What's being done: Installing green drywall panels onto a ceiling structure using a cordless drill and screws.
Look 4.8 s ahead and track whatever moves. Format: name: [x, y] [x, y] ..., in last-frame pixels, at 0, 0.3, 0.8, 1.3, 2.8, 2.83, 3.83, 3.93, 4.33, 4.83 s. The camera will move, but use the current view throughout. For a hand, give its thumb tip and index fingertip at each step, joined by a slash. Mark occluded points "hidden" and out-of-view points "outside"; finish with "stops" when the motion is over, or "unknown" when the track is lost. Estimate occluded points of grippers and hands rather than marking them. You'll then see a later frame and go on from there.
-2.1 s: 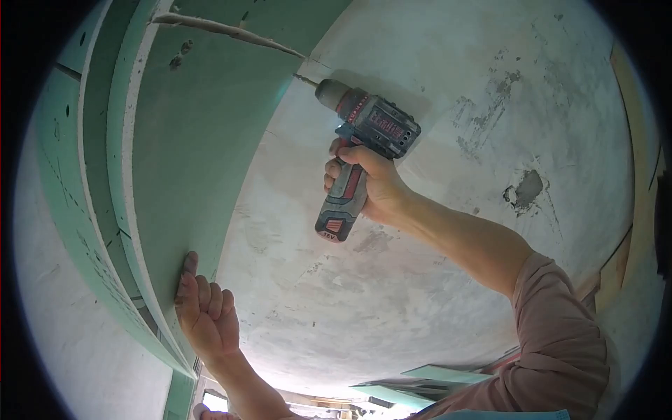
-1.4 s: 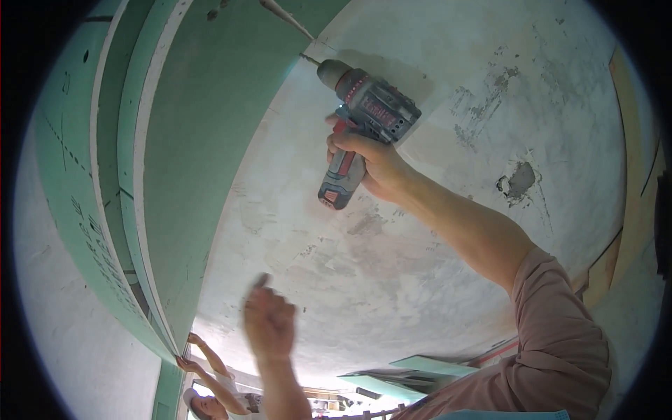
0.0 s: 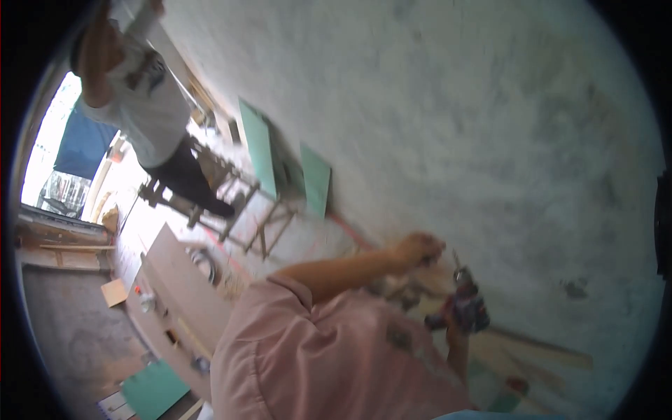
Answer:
cordless drill: [466, 308] [453, 300] [451, 290] [411, 236] outside outside outside outside outside outside
drywall screw: hidden [444, 251] [423, 253] [363, 191] outside hidden hidden hidden hidden hidden
left hand: [440, 241]/[439, 251] [449, 238]/[442, 246] [422, 241]/[419, 250] [360, 184]/[358, 191] [256, 47]/[268, 53] [244, 35]/[256, 40] outside outside outside outside
right hand: [444, 311]/[447, 298] [445, 276]/[447, 266] [431, 282]/[433, 272] [385, 250]/[387, 239] outside outside unknown

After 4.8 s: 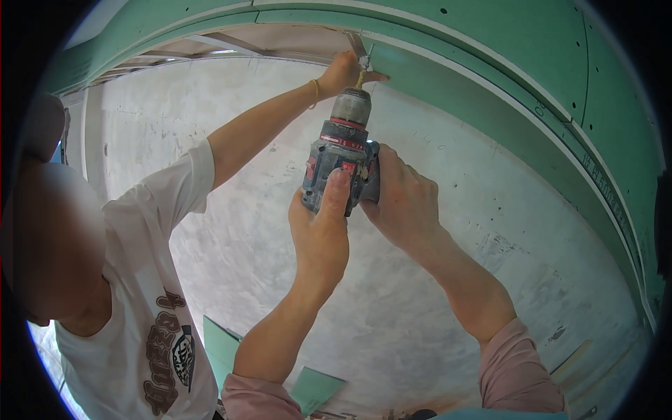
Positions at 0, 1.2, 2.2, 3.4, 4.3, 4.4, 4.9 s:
cordless drill: [342, 160] [333, 143] [337, 141] [365, 330] [398, 377] [393, 380] [392, 215]
left hand: [336, 170]/[341, 188] [320, 146]/[335, 184] [316, 143]/[335, 176] [321, 345]/[323, 348] [373, 330]/[369, 337] [376, 321]/[372, 330] [355, 218]/[377, 233]
right hand: [367, 191]/[380, 152] [368, 178]/[381, 143] [376, 182]/[385, 136] [368, 357]/[371, 321] [404, 402]/[396, 380] [406, 391]/[400, 369] [415, 234]/[417, 201]

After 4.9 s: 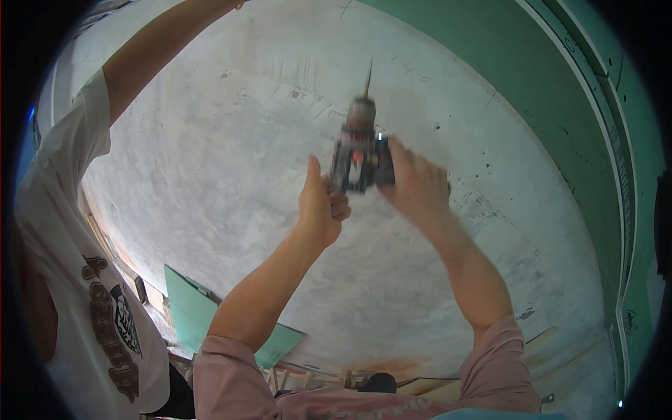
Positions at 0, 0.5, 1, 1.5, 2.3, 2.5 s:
cordless drill: [359, 155] [342, 81] [337, 74] [332, 68] [338, 58] [335, 59]
drywall screw: [371, 64] [364, 14] [363, 9] [361, 4] hidden hidden
left hand: [314, 156]/[339, 175] [332, 75]/[345, 102] [331, 65]/[343, 94] [330, 60]/[342, 90] [333, 50]/[345, 80] [325, 55]/[339, 84]
right hand: [386, 181]/[392, 142] [367, 106]/[378, 85] [358, 100]/[374, 84] [350, 95]/[369, 82] [368, 81]/[377, 69] [363, 84]/[373, 68]

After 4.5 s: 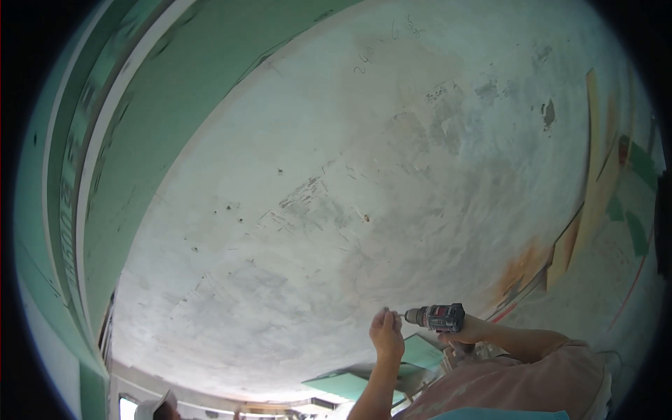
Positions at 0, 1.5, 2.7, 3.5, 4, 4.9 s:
cordless drill: [441, 319] [336, 123] [330, 110] [320, 112] [362, 212] [376, 210]
drywall screw: [397, 315] [287, 53] [287, 43] hidden hidden hidden
left hand: [389, 312]/[390, 308] [255, 59]/[273, 68] [253, 63]/[264, 83] [344, 345]/[344, 341] [312, 322]/[320, 324] [247, 101]/[277, 114]
right hand: [442, 342]/[433, 335] [311, 136]/[294, 134] [312, 116]/[290, 116] [296, 119]/[280, 124] [336, 245]/[324, 233] [327, 239]/[325, 223]

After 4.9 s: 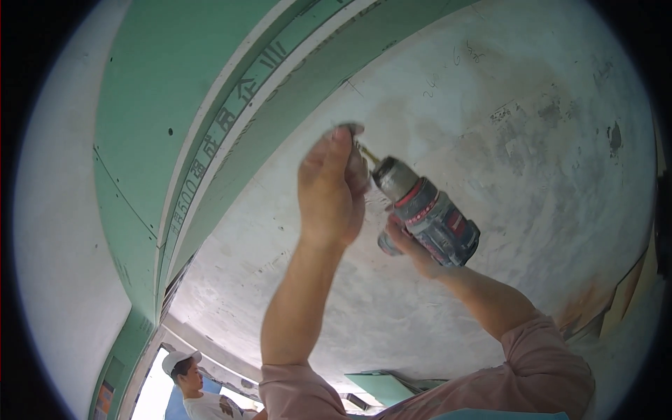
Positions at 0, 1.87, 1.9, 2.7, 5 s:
cordless drill: [430, 218] [403, 183] [400, 184] [403, 178] [519, 330]
drywall screw: [356, 142] [307, 79] [305, 79] [304, 77] hidden
left hand: [330, 126]/[352, 137] [259, 112]/[227, 69] [260, 113]/[228, 70] [260, 113]/[227, 69] [455, 339]/[458, 342]
right hand: [387, 236]/[388, 223] [376, 210]/[365, 178] [378, 208]/[367, 177] [383, 179]/[378, 154] [511, 357]/[510, 352]

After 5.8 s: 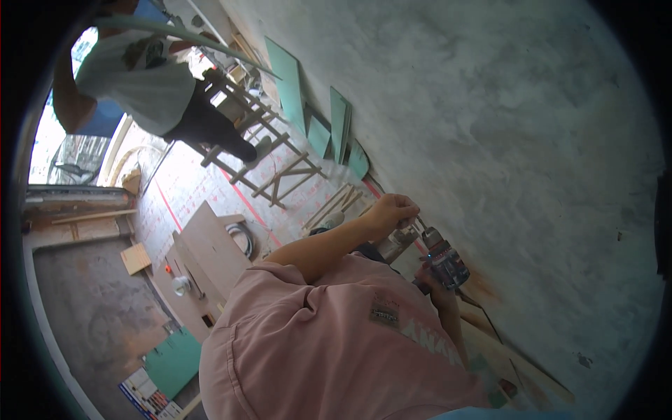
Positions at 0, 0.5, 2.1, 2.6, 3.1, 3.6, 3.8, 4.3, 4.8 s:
cordless drill: [445, 265] [413, 235] [372, 174] [367, 170] [366, 164] [372, 175] [372, 179] [368, 166] [369, 167]
long green drywall panel: [184, 37] [184, 37] outside hidden hidden hidden hidden hidden hidden
drywall screw: [418, 217] [399, 189] [361, 130] [358, 125] [360, 116] [377, 126] [377, 130] [368, 118] [369, 118]
left hand: [416, 208]/[414, 214] [399, 182]/[396, 186] [235, 26]/[236, 9] outside unknown
right hand: [420, 273]/[421, 262] [388, 241]/[391, 231] [347, 177]/[353, 171] [345, 173]/[351, 167] [343, 166]/[350, 159] [349, 171]/[357, 166] [348, 175]/[357, 168] [344, 166]/[353, 161] [345, 166]/[353, 160]

